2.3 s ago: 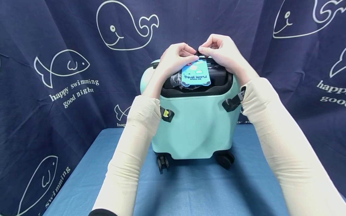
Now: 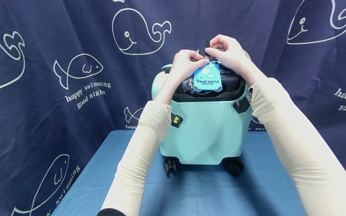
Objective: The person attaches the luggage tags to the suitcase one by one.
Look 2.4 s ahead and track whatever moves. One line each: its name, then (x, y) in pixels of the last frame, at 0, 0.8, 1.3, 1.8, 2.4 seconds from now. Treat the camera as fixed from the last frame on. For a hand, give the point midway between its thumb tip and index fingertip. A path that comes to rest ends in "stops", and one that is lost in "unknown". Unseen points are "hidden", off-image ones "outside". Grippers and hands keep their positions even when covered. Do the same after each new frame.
left hand: (210, 60) (204, 59) (208, 81) (203, 80) (202, 83)
right hand: (212, 48) (212, 50) (211, 50) (208, 56) (208, 58)

